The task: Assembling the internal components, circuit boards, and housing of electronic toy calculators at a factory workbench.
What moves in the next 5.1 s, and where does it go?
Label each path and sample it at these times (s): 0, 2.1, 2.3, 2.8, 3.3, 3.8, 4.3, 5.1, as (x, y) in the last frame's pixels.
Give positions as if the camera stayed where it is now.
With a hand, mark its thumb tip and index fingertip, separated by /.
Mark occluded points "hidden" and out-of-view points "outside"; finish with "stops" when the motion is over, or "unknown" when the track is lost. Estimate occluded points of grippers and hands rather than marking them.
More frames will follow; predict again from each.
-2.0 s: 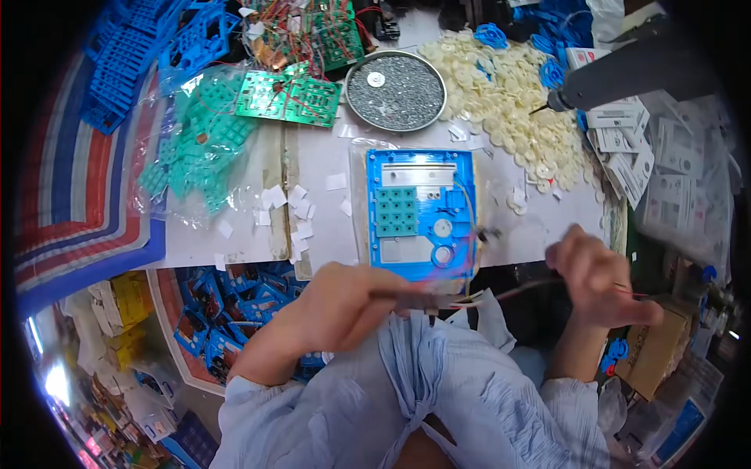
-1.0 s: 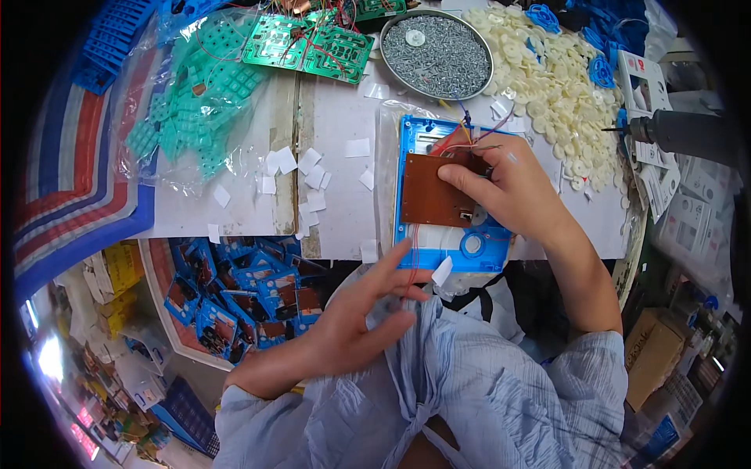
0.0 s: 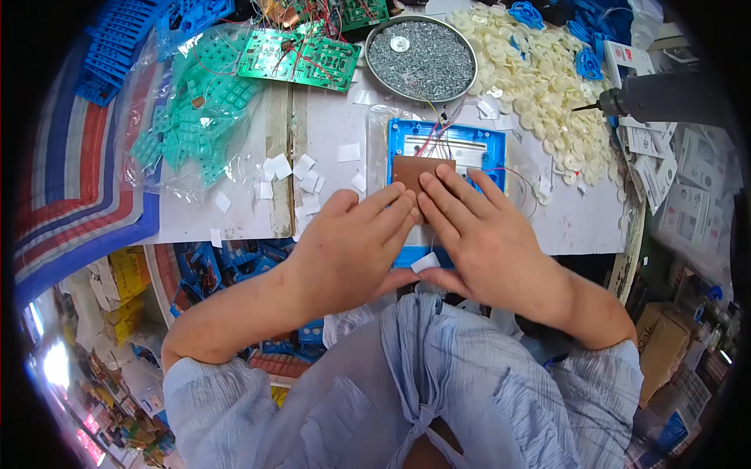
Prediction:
brown circuit board with wires: (420, 182) (424, 178) (420, 186) (419, 183) (418, 185) (417, 177) (403, 193) (403, 193)
grey electric screwdriver: (671, 98) (669, 195) (649, 275) (628, 228) (590, 188) (642, 236) (619, 182) (552, 152)
left hand: (404, 280)/(411, 214) (439, 217)/(439, 212) (443, 251)/(438, 241) (418, 225)/(411, 218) (420, 244)/(411, 237) (434, 223)/(433, 214) (390, 65)/(387, 60) (409, 65)/(403, 68)
right hand: (429, 268)/(429, 197) (568, 215)/(552, 102) (556, 317)/(567, 204) (529, 230)/(541, 166) (433, 176)/(469, 158) (560, 290)/(562, 189) (515, 217)/(512, 138) (373, 172)/(397, 129)

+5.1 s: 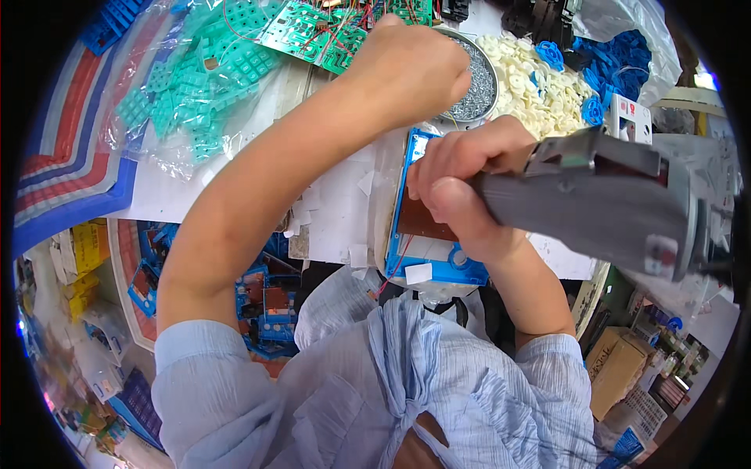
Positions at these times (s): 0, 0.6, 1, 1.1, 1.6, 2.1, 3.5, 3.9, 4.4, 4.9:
brown circuit board with wires: (422, 215) (422, 215) (437, 203) stops
grey electric screwdriver: (581, 202) (623, 266) (599, 268) (595, 268) (595, 247) (668, 150) stops
left hand: (444, 80)/(436, 81) (417, 231)/(415, 225) (403, 243)/(416, 223) (398, 246)/(412, 224) (409, 285)/(413, 257) (406, 237)/(404, 237) (430, 250)/(428, 275) (433, 260)/(424, 278) (423, 270)/(422, 277) (423, 272)/(419, 276)
right hand: (430, 186)/(456, 149) (549, 294)/(557, 208) (502, 279)/(513, 223) (483, 273)/(502, 228) (475, 258)/(499, 212) (468, 270)/(480, 251) (448, 268)/(441, 259) (452, 268)/(447, 259) (446, 274)/(444, 265) (445, 274)/(443, 265)

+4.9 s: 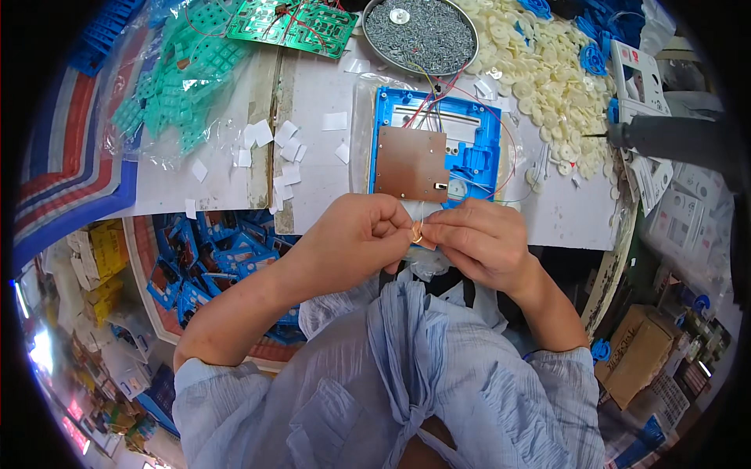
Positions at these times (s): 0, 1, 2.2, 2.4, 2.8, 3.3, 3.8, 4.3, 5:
left hand: (409, 240)/(407, 246) (403, 232)/(402, 241) (406, 220)/(409, 210) (417, 207)/(417, 209) (413, 218)/(410, 211) (405, 207)/(409, 192) (397, 219)/(413, 200) (387, 224)/(400, 198) (376, 214)/(391, 200)
right hand: (437, 243)/(429, 231) (436, 246)/(431, 231) (431, 241)/(434, 231) (436, 247)/(430, 237) (435, 241)/(428, 232) (441, 245)/(427, 221) (422, 250)/(416, 219) (415, 258)/(409, 216) (417, 258)/(406, 211)

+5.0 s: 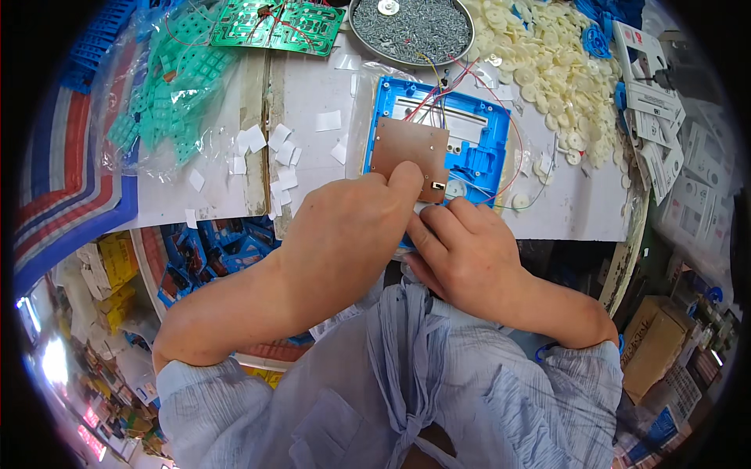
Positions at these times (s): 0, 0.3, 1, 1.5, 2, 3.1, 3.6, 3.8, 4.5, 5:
left hand: (376, 215)/(390, 201) (378, 206)/(372, 198) (371, 212)/(342, 215) (350, 250)/(341, 244) (339, 186)/(335, 191) (404, 200)/(417, 173) (452, 236)/(454, 203) (446, 246)/(451, 206) (413, 258)/(437, 250) (417, 264)/(459, 253)
right hand: (422, 258)/(407, 211) (421, 256)/(407, 207) (427, 251)/(410, 206) (424, 257)/(399, 211) (423, 254)/(397, 209) (413, 263)/(390, 221) (475, 246)/(470, 215) (477, 250)/(475, 234) (470, 258)/(465, 245) (475, 250)/(468, 242)

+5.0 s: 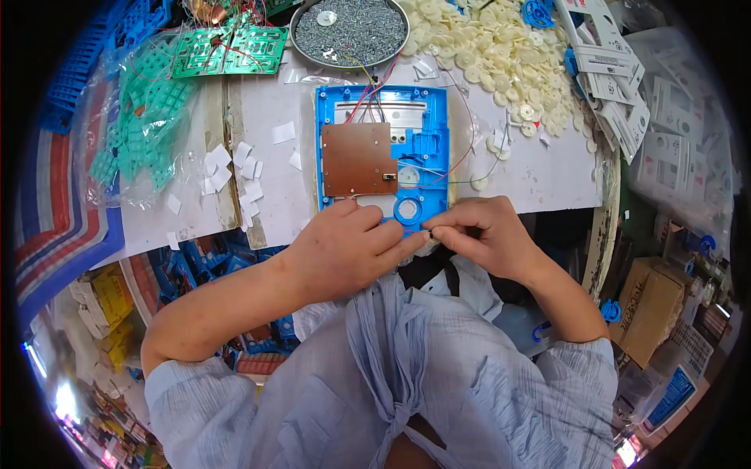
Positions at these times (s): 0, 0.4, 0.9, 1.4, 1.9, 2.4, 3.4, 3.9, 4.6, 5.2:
blue plastic calculator housing: (383, 161) (383, 161) (383, 161) (383, 161) (383, 161) (383, 161) (383, 161) (382, 171) (381, 176) (381, 178)
left hand: (384, 255)/(422, 238) (388, 251)/(420, 236) (359, 104)/(351, 97) (341, 113)/(333, 110) (339, 116)/(334, 110) (363, 127)/(363, 113) (325, 112)/(316, 107) (367, 116)/(364, 103) (379, 137)/(369, 116) (370, 122)/(368, 118)
right hand: (440, 234)/(433, 227) (431, 200)/(432, 197) (404, 115)/(407, 110) (372, 116)/(388, 113) (373, 112)/(388, 108) (401, 98)/(415, 94) (349, 170)/(353, 161) (344, 215)/(345, 201) (408, 123)/(406, 108) (408, 148)/(409, 139)

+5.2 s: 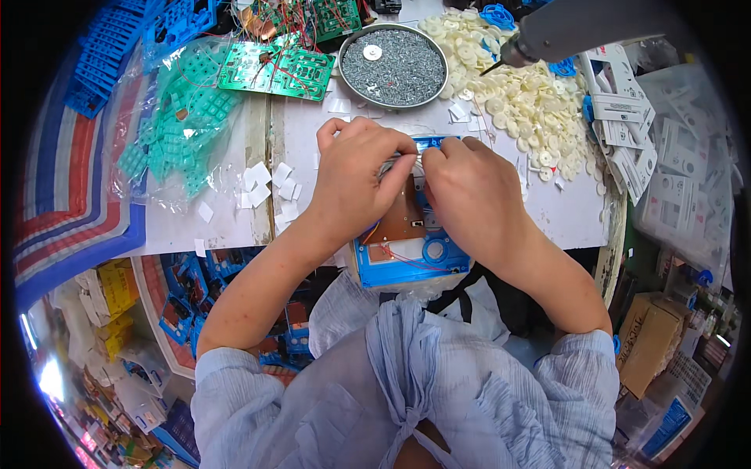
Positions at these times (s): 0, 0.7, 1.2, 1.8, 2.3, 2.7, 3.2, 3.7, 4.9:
left hand: (407, 162)/(407, 157) (408, 179)/(411, 168) (417, 193)/(417, 187) (425, 176)/(427, 161) (419, 174)/(418, 164) (414, 173)/(417, 166) (404, 172)/(405, 167) (405, 145)/(401, 136) (397, 175)/(395, 166)
right hand: (439, 188)/(440, 180) (438, 226)/(436, 213) (446, 228)/(444, 215) (446, 202)/(445, 192) (437, 191)/(435, 181) (446, 220)/(434, 198) (445, 218)/(431, 191) (445, 226)/(427, 186) (427, 189)/(435, 189)

